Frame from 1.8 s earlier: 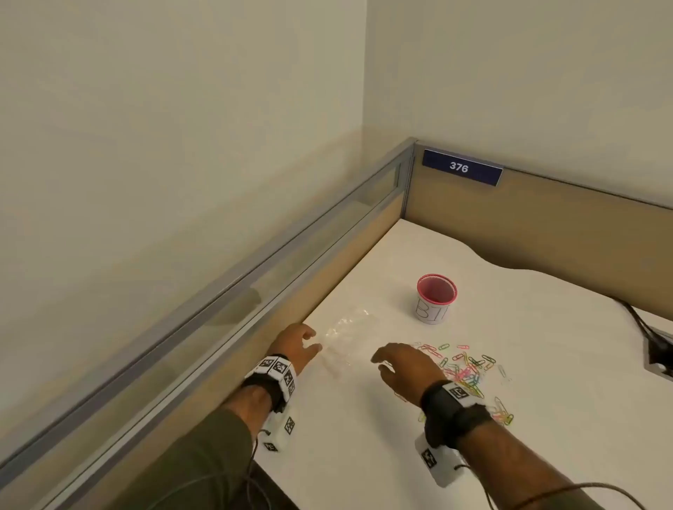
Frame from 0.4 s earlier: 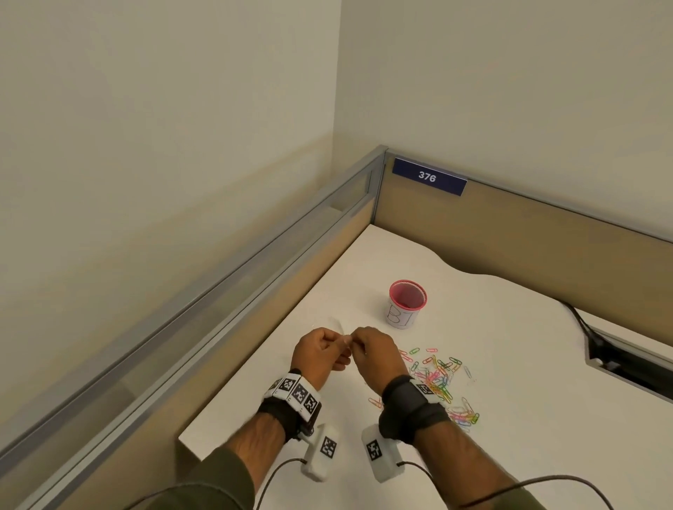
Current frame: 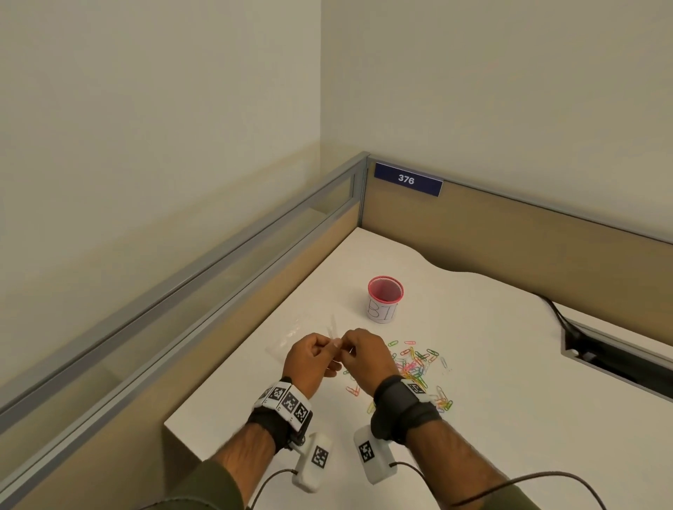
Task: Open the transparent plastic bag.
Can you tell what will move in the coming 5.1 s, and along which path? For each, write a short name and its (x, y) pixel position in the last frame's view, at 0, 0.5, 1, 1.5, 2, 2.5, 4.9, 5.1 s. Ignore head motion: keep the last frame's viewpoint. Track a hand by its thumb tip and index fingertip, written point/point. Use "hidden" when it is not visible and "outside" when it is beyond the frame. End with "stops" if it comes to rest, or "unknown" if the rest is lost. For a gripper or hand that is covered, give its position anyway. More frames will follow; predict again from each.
transparent plastic bag: (335, 334) (336, 315) (340, 319) (328, 319) (332, 316) (339, 323) (333, 319) (325, 327)
left hand: (336, 339)/(336, 347) (325, 325)/(330, 326) (335, 326)/(339, 326) (329, 321)/(330, 328) (332, 321)/(332, 332) (335, 334)/(328, 336) (337, 342)/(339, 308) (344, 340)/(337, 320)
right hand: (339, 345)/(338, 349) (328, 327)/(330, 330) (340, 327)/(343, 332) (336, 323)/(336, 330) (338, 324)/(341, 330) (346, 322)/(348, 318) (325, 330)/(322, 330) (326, 326)/(319, 324)

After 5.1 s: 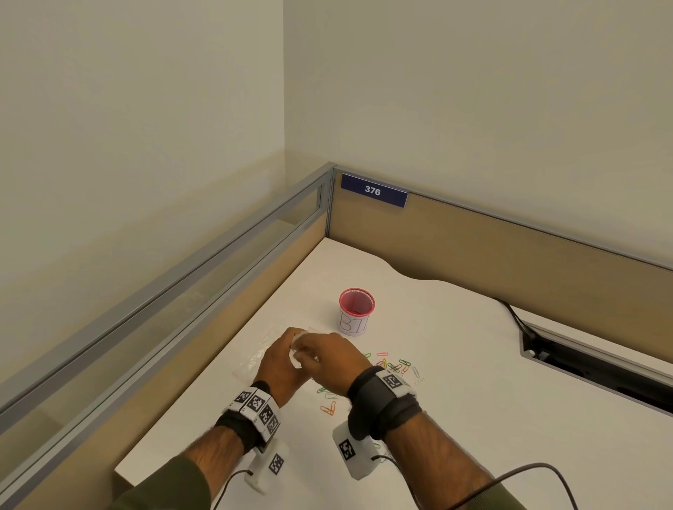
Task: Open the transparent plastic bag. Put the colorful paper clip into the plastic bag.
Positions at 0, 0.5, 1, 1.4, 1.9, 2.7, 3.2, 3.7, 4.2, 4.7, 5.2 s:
transparent plastic bag: (299, 349) (288, 347) (295, 350) (291, 350) (299, 345) (322, 346) (339, 346) (335, 343) (303, 347) (301, 349) (310, 350)
colorful paper clips: (389, 367) (389, 367) (389, 367) (389, 367) (366, 381) (370, 391) (353, 322) (366, 396) (366, 396) (366, 396) (361, 398)
left hand: (319, 361)/(310, 340) (303, 359)/(290, 338) (310, 365)/(297, 339) (306, 364)/(293, 339) (314, 359)/(301, 334) (335, 359)/(323, 334) (353, 359)/(340, 332) (350, 354)/(338, 331) (318, 359)/(304, 336) (317, 361)/(303, 341) (324, 363)/(310, 341)
right hand: (300, 349)/(292, 346) (424, 413)/(430, 405) (415, 378)/(414, 366) (387, 384)/(391, 377) (374, 380)/(373, 376) (391, 366)/(390, 363) (349, 315)/(348, 306) (342, 320)/(338, 316) (398, 368)/(389, 345) (389, 390)/(392, 371) (376, 386)/(375, 386)

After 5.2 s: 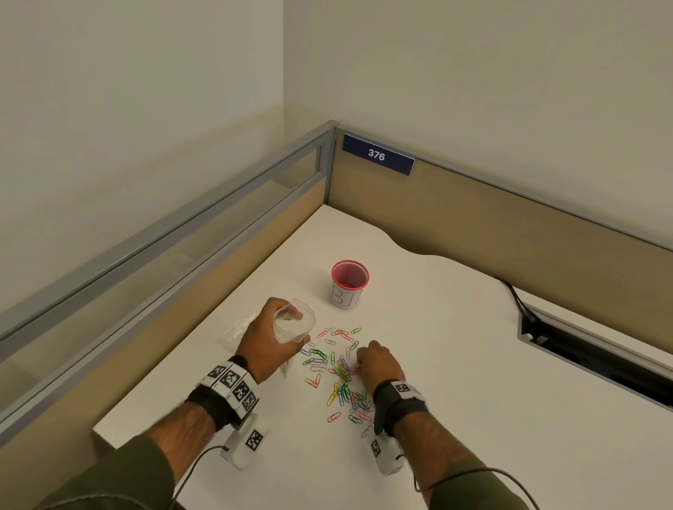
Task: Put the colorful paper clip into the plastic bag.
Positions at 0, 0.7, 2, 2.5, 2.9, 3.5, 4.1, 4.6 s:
transparent plastic bag: (292, 325) (311, 321) (280, 331) (284, 330) (287, 326) (299, 324) (316, 326) (295, 324)
colorful paper clips: (343, 376) (346, 303) (346, 382) (344, 378) (334, 371) (360, 360) (326, 317) (343, 375)
left hand: (307, 339)/(294, 315) (325, 335)/(313, 310) (297, 344)/(283, 321) (300, 344)/(287, 321) (301, 340)/(288, 316) (313, 337)/(300, 314) (331, 337)/(320, 310) (310, 338)/(297, 315)
right hand: (363, 362)/(362, 362) (352, 296)/(349, 293) (373, 394)/(380, 376) (364, 380)/(371, 375) (342, 374)/(351, 361) (374, 352)/(372, 354) (325, 310)/(324, 302) (388, 371)/(380, 358)

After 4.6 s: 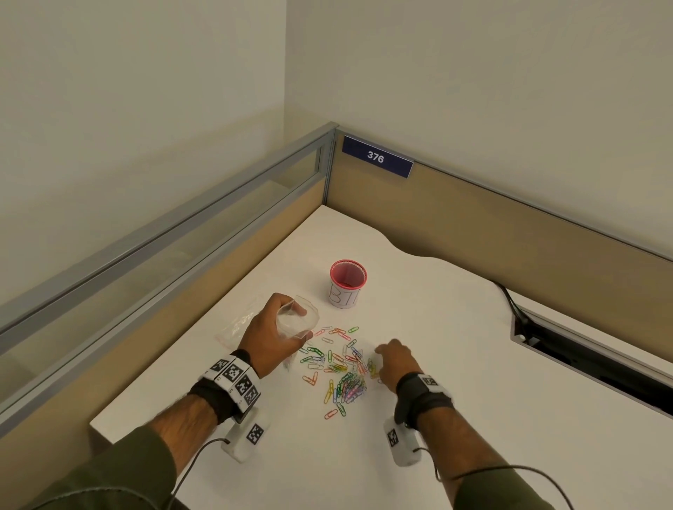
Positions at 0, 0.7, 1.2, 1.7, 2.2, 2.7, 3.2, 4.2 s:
transparent plastic bag: (296, 321) (300, 321) (306, 319) (319, 322) (319, 319) (287, 323) (289, 317) (298, 315)
colorful paper clips: (341, 372) (337, 372) (365, 359) (339, 292) (337, 370) stops
left hand: (310, 335)/(298, 311) (314, 335)/(302, 311) (319, 333)/(306, 310) (333, 335)/(320, 311) (332, 332)/(320, 308) (302, 336)/(289, 313) (303, 330)/(291, 307) (313, 328)/(301, 306)
right hand: (385, 369)/(377, 357) (349, 390)/(345, 380) (375, 356)/(373, 356) (339, 300)/(338, 293) (355, 300)/(347, 298) (382, 380)/(388, 374) (361, 371)/(354, 355) (368, 358)/(365, 360)

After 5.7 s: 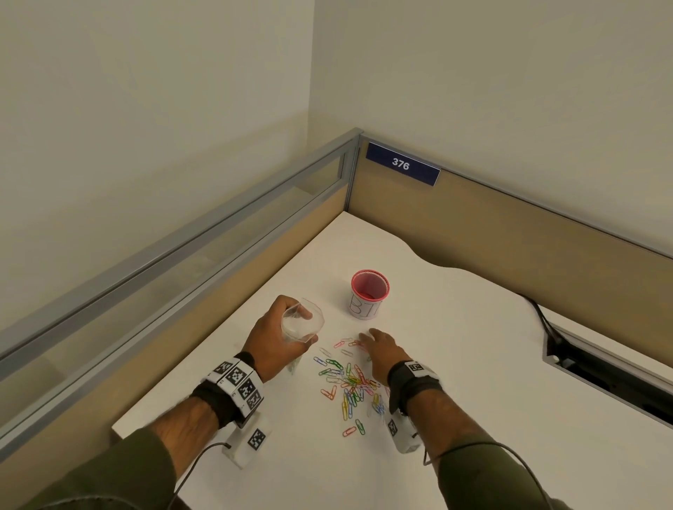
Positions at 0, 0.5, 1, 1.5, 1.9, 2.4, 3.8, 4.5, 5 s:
transparent plastic bag: (301, 324) (307, 328) (310, 330) (311, 327) (326, 327) (335, 328) (309, 326) (310, 324) (313, 322)
colorful paper clips: (351, 386) (351, 386) (348, 383) (348, 382) (383, 339) (337, 316) (349, 387) (343, 385) (342, 384)
left hand: (315, 339)/(303, 314) (322, 342)/(311, 319) (323, 344)/(312, 320) (326, 342)/(313, 318) (339, 343)/(327, 319) (349, 342)/(338, 313) (323, 340)/(311, 315) (324, 337)/(311, 314) (327, 335)/(313, 310)
right hand: (377, 371)/(361, 335) (373, 395)/(384, 378) (353, 391)/(359, 370) (375, 369)/(373, 370) (387, 335)/(385, 332) (340, 314)/(336, 311) (362, 415)/(379, 400) (351, 398)/(355, 374) (353, 387)/(352, 379)

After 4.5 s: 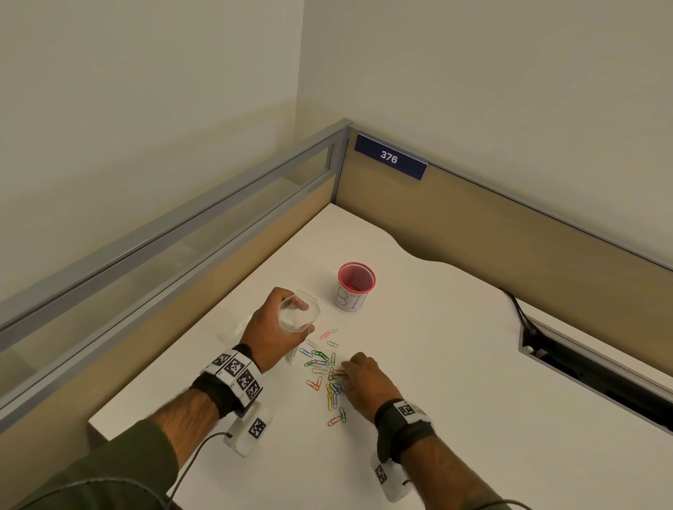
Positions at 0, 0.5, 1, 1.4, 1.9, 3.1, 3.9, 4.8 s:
transparent plastic bag: (298, 315) (301, 313) (304, 314) (319, 318) (315, 319) (285, 310) (278, 314) (294, 314)
colorful paper clips: (328, 375) (328, 374) (361, 353) (333, 293) (327, 373) (327, 373) (321, 373) (360, 356)
left hand: (311, 328)/(299, 305) (314, 327)/(301, 302) (318, 328)/(305, 305) (333, 331)/(321, 305) (329, 332)/(318, 307) (299, 323)/(286, 300) (292, 326)/(278, 303) (309, 328)/(296, 304)
right hand: (337, 388)/(340, 365) (338, 377)/(337, 370) (363, 347)/(359, 346) (332, 287)/(328, 284) (342, 300)/(336, 296) (345, 356)/(344, 350) (330, 389)/(334, 358) (364, 344)/(362, 345)

